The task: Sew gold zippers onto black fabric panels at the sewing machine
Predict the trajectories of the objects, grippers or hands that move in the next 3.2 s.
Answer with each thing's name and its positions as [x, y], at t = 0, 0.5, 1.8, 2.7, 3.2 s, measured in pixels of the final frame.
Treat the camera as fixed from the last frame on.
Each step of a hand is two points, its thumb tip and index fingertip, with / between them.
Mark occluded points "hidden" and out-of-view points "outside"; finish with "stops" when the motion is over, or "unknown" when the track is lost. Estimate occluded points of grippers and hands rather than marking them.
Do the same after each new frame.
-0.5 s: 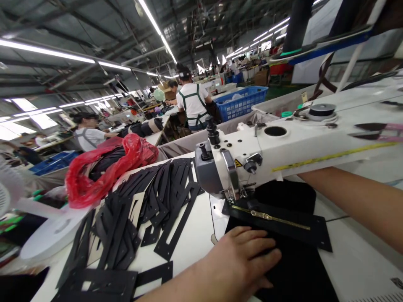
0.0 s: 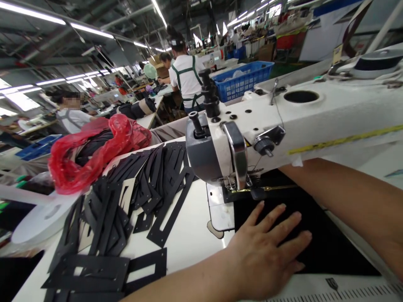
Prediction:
black fabric panel with gold zipper: [309, 226] [289, 225] [281, 218] [277, 212] [280, 215]
black slotted rectangular template: [274, 190] [269, 188] [271, 181] stops
left hand: [305, 264]/[311, 235] [230, 212]/[233, 204] [229, 198]/[232, 197] [229, 195]/[230, 198] [228, 196]/[230, 200]

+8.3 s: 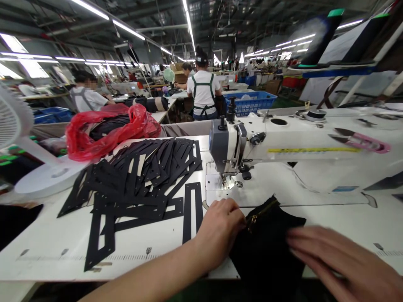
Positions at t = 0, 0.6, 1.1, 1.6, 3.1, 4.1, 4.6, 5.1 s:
black fabric panel with gold zipper: [268, 250] [267, 256] [261, 265] [302, 204] [265, 227] [261, 225] [265, 222] [258, 232]
black slotted rectangular template: [193, 214] [193, 214] [193, 214] [193, 214] [193, 214] [194, 242] [202, 234] [231, 241]
left hand: [240, 222]/[244, 221] [241, 241]/[239, 231] [234, 230]/[234, 230] [259, 200]/[262, 199] [255, 256]/[239, 193] [185, 290]/[200, 232] [200, 208]/[209, 200] [224, 212]/[229, 203]
right hand: [300, 260]/[282, 244] [264, 220]/[260, 220] [268, 228]/[265, 230] unknown

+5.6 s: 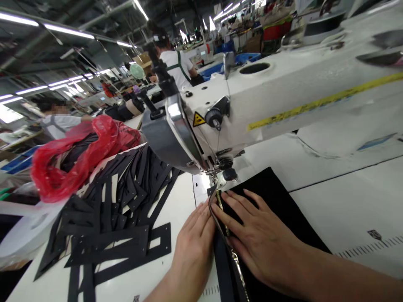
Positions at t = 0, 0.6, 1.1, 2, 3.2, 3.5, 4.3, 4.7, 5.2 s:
black fabric panel with gold zipper: [268, 226] [266, 234] [259, 219] [255, 202] [257, 200] [263, 200] [255, 186] [255, 177] [254, 178]
black slotted rectangular template: [228, 243] [230, 247] [230, 232] [230, 220] [233, 221] [232, 218] [226, 195] [226, 186] [227, 186]
left hand: [214, 227]/[220, 207] [215, 223]/[222, 209] [215, 208]/[222, 199] [216, 197]/[223, 188] [216, 190]/[221, 188] [218, 211]/[224, 202] [214, 191]/[219, 191] [212, 196]/[220, 186] [218, 202]/[225, 192]
right hand: [228, 235]/[211, 205] [241, 234]/[216, 211] [240, 219]/[216, 201] [238, 207]/[214, 189] [235, 198]/[215, 183] [246, 218]/[220, 199] [242, 198]/[218, 183] [234, 193]/[223, 185] [226, 177]/[223, 181]

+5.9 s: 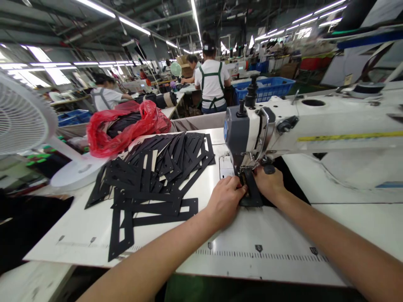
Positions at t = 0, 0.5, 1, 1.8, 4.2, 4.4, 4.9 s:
black fabric panel with gold zipper: [278, 180] [283, 184] [281, 178] [280, 173] [280, 209] [286, 210] [291, 210]
black slotted rectangular template: [247, 185] [248, 187] [248, 182] [246, 176] [280, 187] [279, 186] [274, 182]
left hand: [241, 195]/[247, 189] [245, 205]/[249, 200] [245, 192]/[246, 192] [240, 183]/[242, 185] [249, 241]/[258, 217] [271, 232]/[276, 210] [283, 232]/[286, 208]
right hand: [252, 170]/[254, 176] [267, 205]/[251, 199] [263, 194]/[252, 192] [258, 180]/[252, 183] unknown

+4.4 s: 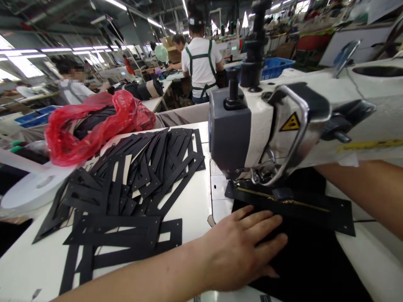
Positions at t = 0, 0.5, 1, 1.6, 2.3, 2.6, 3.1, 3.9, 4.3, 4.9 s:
black fabric panel with gold zipper: [302, 243] [307, 239] [295, 240] [289, 237] [292, 235] [290, 230] [293, 227] [281, 244] [277, 256] [294, 267]
black slotted rectangular template: [290, 204] [281, 194] [277, 191] [288, 192] [288, 186] [287, 183] [286, 180] [266, 211] [259, 249] [277, 234]
left hand: [283, 281]/[287, 240] [298, 273]/[300, 234] [231, 205]/[237, 196] [233, 200]/[236, 199] [236, 199]/[239, 199] [235, 197]/[238, 196] [235, 197]/[237, 197] [236, 209]/[238, 204] [228, 226]/[233, 215] [257, 218]/[258, 212]

